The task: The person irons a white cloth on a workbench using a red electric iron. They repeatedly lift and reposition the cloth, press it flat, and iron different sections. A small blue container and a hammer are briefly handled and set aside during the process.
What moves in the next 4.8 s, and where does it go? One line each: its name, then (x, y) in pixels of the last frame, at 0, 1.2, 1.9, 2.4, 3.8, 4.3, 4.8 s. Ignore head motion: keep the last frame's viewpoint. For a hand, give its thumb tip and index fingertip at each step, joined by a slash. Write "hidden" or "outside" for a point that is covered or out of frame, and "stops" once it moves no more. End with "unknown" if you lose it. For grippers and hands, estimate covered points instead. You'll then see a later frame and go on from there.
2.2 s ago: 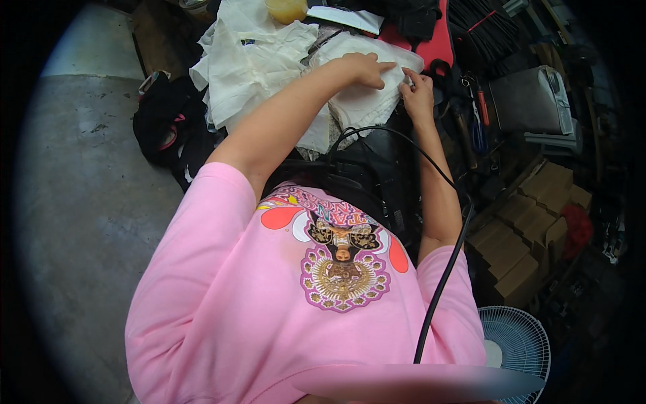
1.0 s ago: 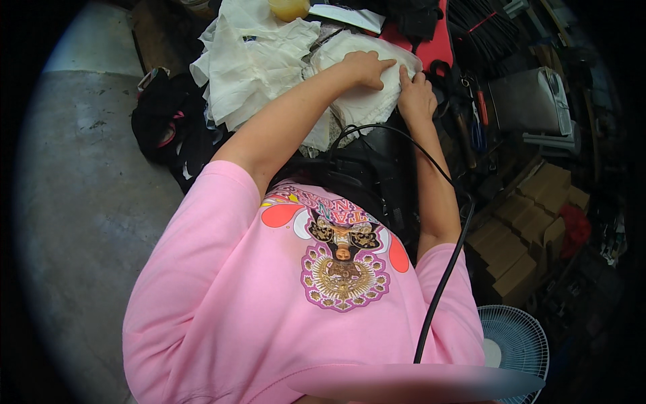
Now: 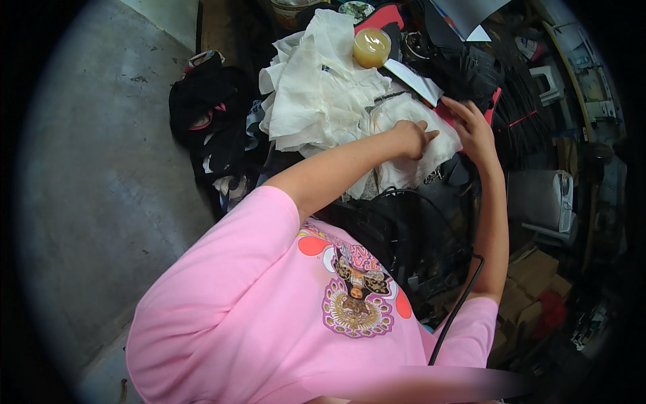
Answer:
white cloth sheet: (416, 141) (416, 141) (416, 141) (416, 141) (419, 139) (404, 123) (322, 94)
left hand: (416, 153)/(436, 132) (410, 143)/(430, 133) (414, 137)/(431, 124) (414, 137)/(431, 124) (404, 115)/(401, 110) (387, 86)/(406, 81) (299, 66)/(304, 42)
right hand: (457, 124)/(443, 101) (471, 143)/(474, 119) (412, 186)/(405, 166) (424, 177)/(421, 155) (422, 169)/(426, 160) (421, 171)/(421, 157) (423, 170)/(422, 156)

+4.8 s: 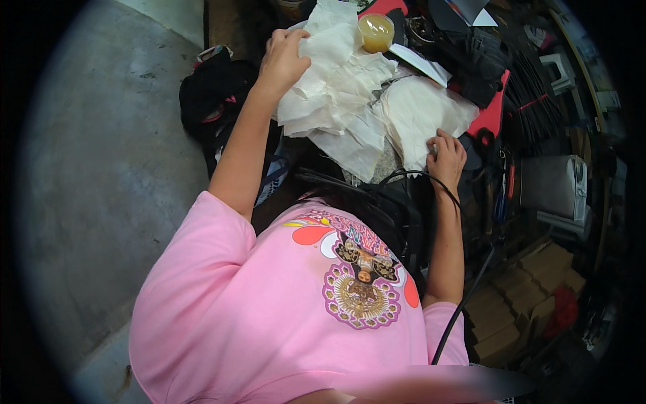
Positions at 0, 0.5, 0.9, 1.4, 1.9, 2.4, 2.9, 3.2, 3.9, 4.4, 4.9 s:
left hand: (304, 53)/(307, 30) (411, 141)/(428, 122) (402, 143)/(417, 125) (405, 147)/(418, 129) (406, 142)/(420, 124) (401, 143)/(415, 126) (400, 142)/(416, 124) (400, 141)/(417, 122) (410, 133)/(431, 119) stops
right hand: (435, 156)/(433, 142) (436, 155)/(436, 140) (459, 142)/(457, 131) (403, 34)/(380, 22) (432, 61)/(413, 49) (451, 147)/(443, 126) (443, 141)/(451, 127) (439, 146)/(442, 133) (421, 162)/(422, 147) (406, 174)/(407, 157) (430, 152)/(438, 138)

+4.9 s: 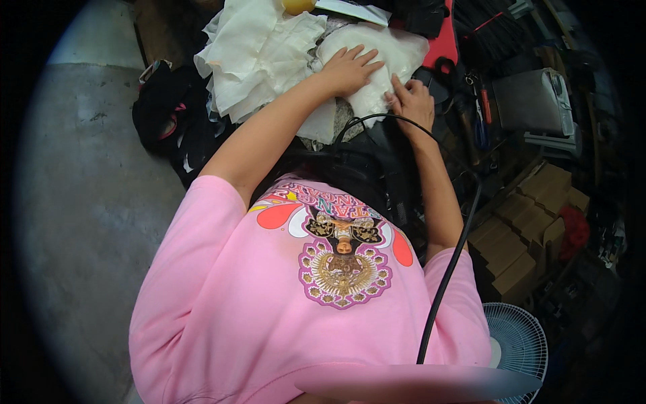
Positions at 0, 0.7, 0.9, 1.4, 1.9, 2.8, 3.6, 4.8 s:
white cloth sheet: (373, 68) (373, 68) (373, 68) (375, 69) (355, 49) (373, 41) (295, 9) (260, 54)
left hand: (365, 81)/(381, 63) (351, 82)/(349, 60) (351, 80)/(349, 60) (365, 60)/(366, 54) (331, 26)/(336, 7) (344, 28)/(345, 4) (272, 9)/outside (346, 51)/(359, 26)
right hand: (390, 95)/(395, 79) (414, 80)/(419, 72) (419, 76)/(427, 66) (406, 97)/(419, 72) (390, 101)/(401, 68) (401, 81)/(422, 56) (406, 79)/(426, 57) (424, 80)/(448, 64)

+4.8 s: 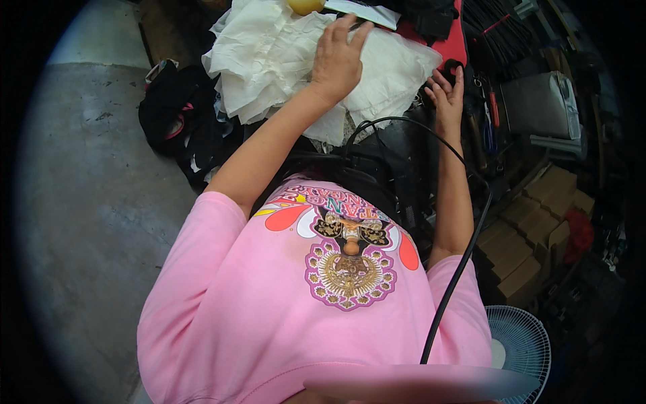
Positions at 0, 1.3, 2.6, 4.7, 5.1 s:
left hand: (355, 53)/(369, 28) (380, 113)/(384, 70) (383, 111)/(377, 72) (385, 77)/(401, 52) (381, 88)/(393, 63)
right hand: (433, 82)/(456, 67) outside (430, 98)/(427, 74) (410, 94)/(410, 82) (397, 94)/(397, 81)

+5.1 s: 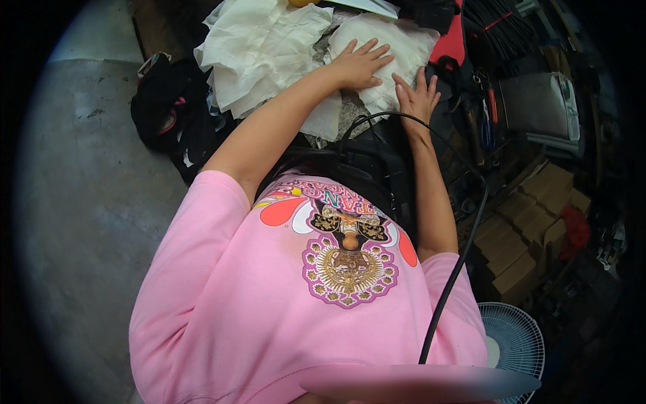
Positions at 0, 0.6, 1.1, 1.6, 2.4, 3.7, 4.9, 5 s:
white cloth sheet: (382, 60) (382, 60) (382, 60) (382, 60) (382, 60) (389, 63) (241, 23) (237, 28)
left hand: (377, 81)/(391, 57) (378, 73)/(392, 54) (374, 76)/(390, 56) (372, 76)/(390, 56) (374, 76)/(391, 56) (377, 57)/(372, 43) outside outside
right hand: (394, 88)/(394, 75) (373, 116)/(367, 101) (394, 89)/(398, 71) (401, 75)/(408, 58) (410, 64)/(422, 50) (387, 115)/(385, 98) (396, 100)/(402, 78) (397, 100)/(402, 78)

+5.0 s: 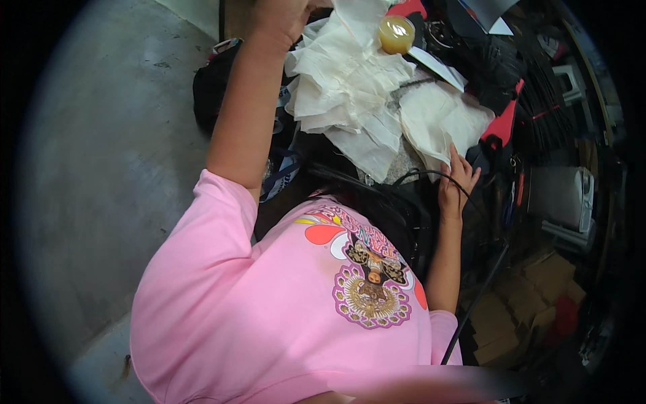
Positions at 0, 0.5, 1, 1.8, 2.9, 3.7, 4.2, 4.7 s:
white cloth sheet: (343, 53) (346, 71) (348, 71) (343, 76) stops
left hand: outside (317, 51)/(306, 33) (326, 42)/(314, 24) (418, 143)/(438, 119) (409, 143)/(430, 118) (413, 154)/(433, 121) (413, 153)/(432, 120) (412, 147)/(430, 118)
right hand: (442, 163)/(452, 145) (441, 164)/(453, 146) (440, 167)/(452, 146) (444, 180)/(451, 163) (458, 157)/(467, 133) (427, 40)/(404, 24) (433, 64)/(419, 51) (482, 156)/(483, 139)

